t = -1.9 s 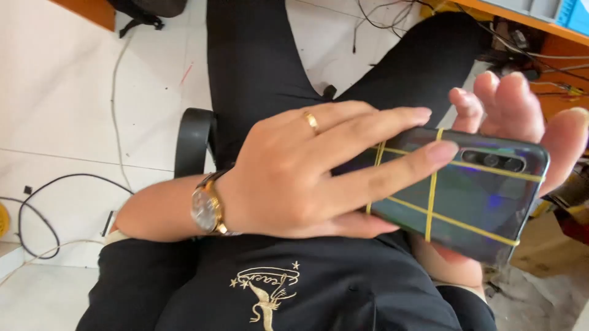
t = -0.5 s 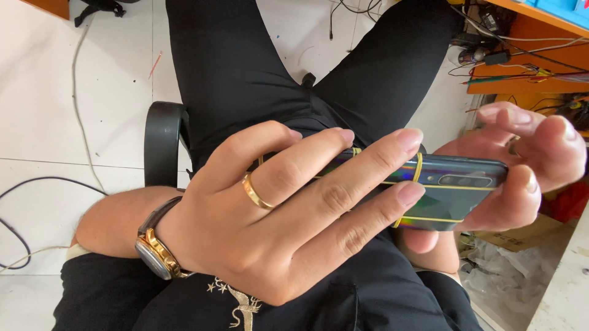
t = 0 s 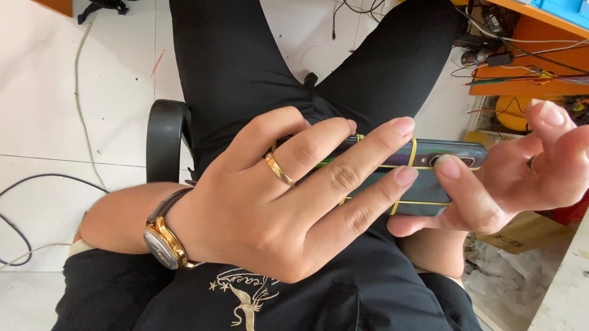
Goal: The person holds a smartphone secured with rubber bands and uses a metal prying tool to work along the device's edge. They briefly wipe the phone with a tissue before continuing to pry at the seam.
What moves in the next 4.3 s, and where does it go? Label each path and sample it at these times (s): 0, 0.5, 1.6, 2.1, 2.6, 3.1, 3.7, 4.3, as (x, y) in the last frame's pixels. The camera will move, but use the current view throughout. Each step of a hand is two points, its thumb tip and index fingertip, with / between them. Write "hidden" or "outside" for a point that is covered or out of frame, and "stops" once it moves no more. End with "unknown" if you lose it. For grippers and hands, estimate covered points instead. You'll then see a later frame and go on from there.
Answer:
dark smartphone wrapped in yellow rubber bands: (377, 175) (390, 186) (397, 210) (385, 223) (388, 212) (388, 205) (375, 185) (370, 159)
left hand: (398, 199)/(408, 164) (403, 209)/(426, 185) (433, 278)/(422, 212) (438, 277)/(430, 226) (439, 274)/(433, 213) (434, 273)/(427, 208) (379, 194)/(410, 185) (377, 203)/(398, 149)
right hand: (452, 178)/(449, 154) (398, 245)/(431, 194) (409, 282)/(522, 236) (395, 267)/(500, 274) (395, 270)/(498, 244) (392, 271)/(504, 228) (432, 247)/(488, 185) (406, 211)/(480, 147)

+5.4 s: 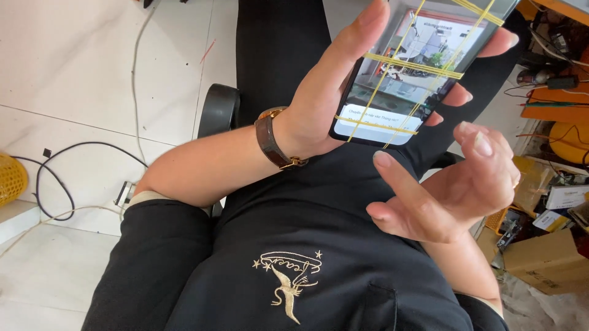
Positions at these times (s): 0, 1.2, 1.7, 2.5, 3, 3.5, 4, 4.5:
dark smartphone wrapped in yellow rubber bands: (423, 60) (477, 74) (459, 113) (489, 112) (510, 101) (466, 119) (463, 119) (507, 141)
left hand: (372, 15)/(453, 44) (431, 49)/(474, 44) (412, 61)/(478, 141) (436, 94)/(496, 115) (485, 142)/(500, 97) (474, 163)/(478, 102) (466, 166)/(467, 103) (442, 241)/(521, 125)
right hand: (380, 216)/(383, 156) (396, 198)/(428, 114) (486, 215)/(566, 115) (504, 209)/(546, 105) (569, 174)/(523, 70) (536, 169)/(560, 83) (535, 149)/(551, 91) outside

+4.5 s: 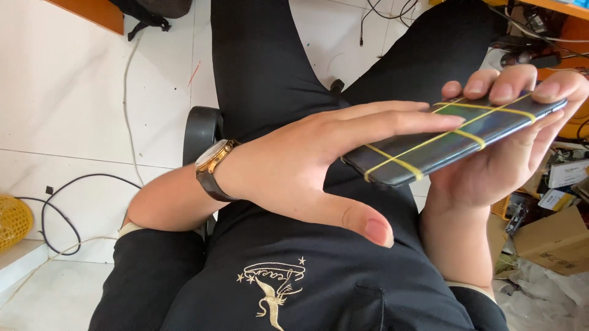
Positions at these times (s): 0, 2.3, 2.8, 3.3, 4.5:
dark smartphone wrapped in yellow rubber bands: (446, 136) outside outside outside outside
left hand: (387, 239)/(446, 122) outside outside outside outside

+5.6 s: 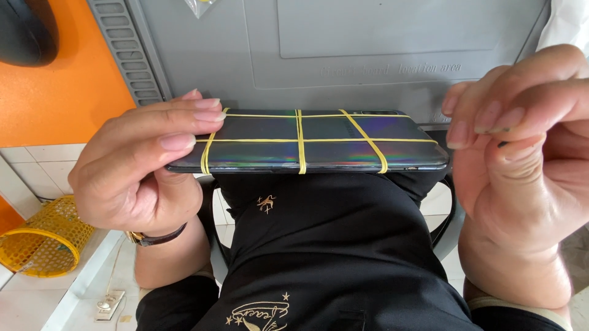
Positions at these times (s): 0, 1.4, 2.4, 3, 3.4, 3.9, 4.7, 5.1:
dark smartphone wrapped in yellow rubber bands: (308, 143) (304, 139) (291, 139) (295, 138) (289, 137) (294, 137) (298, 139) (293, 139)
left hand: (161, 132)/(186, 140) (163, 121)/(184, 133) (166, 146)/(181, 136) (306, 192)/(344, 185) (302, 196)/(343, 183) (318, 185)/(347, 176) (389, 170)/(390, 157) (388, 162)/(385, 158)
right hand: (475, 129)/(470, 129) (446, 159)/(452, 168) (459, 154)/(451, 156) (458, 158)/(445, 158) (436, 160)/(441, 158) (429, 161)/(443, 157) (443, 176)/(462, 161) (424, 193)/(415, 185)

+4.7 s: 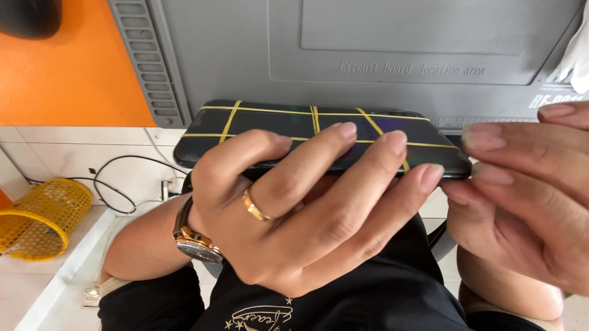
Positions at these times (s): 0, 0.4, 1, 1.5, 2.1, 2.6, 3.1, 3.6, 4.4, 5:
dark smartphone wrapped in yellow rubber bands: (319, 140) (315, 140) (310, 142) (305, 138) (309, 138) (307, 140) (307, 141) (306, 143) (306, 137) (309, 136)
left hand: (425, 180)/(425, 166) (420, 172)/(417, 167) (388, 190)/(407, 175) (380, 188)/(399, 172) (390, 194)/(412, 167) (397, 191)/(415, 170) (385, 201)/(394, 184) (398, 192)/(408, 172) (395, 187)/(389, 181) (374, 185)/(375, 179)
right hand: (462, 186)/(485, 172) (442, 202)/(437, 194) (432, 201)/(428, 188) (438, 176)/(440, 181) (434, 183)/(447, 180) (443, 201)/(435, 192) (449, 186)/(432, 186) (448, 186)/(433, 189) (465, 202)/(433, 185) (436, 171)/(454, 178)

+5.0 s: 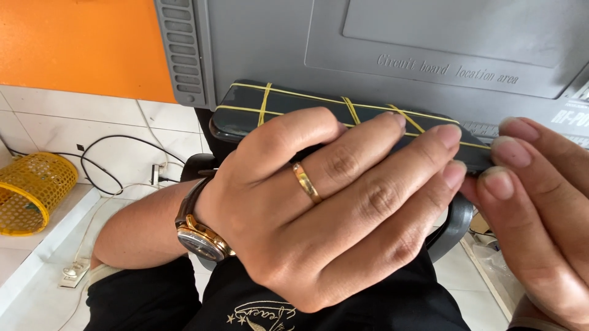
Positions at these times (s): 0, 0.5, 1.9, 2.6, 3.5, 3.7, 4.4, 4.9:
dark smartphone wrapped in yellow rubber bands: (352, 127) (346, 136) (358, 124) (358, 92) (344, 138) (342, 137) (340, 140) (339, 143)
left hand: (449, 179)/(441, 174) (446, 192)/(453, 184) (443, 182)/(454, 169) (444, 125)/(469, 114) (425, 181)/(463, 163) (433, 190)/(465, 169) (424, 208)/(449, 179) (425, 213)/(448, 181)
right hand: (469, 175)/(496, 182) (465, 205)/(478, 209) (481, 175)/(520, 153) (499, 125)/(504, 137) (467, 193)/(497, 188) (472, 204)/(496, 196) (499, 228)/(476, 212) (499, 228)/(473, 217)

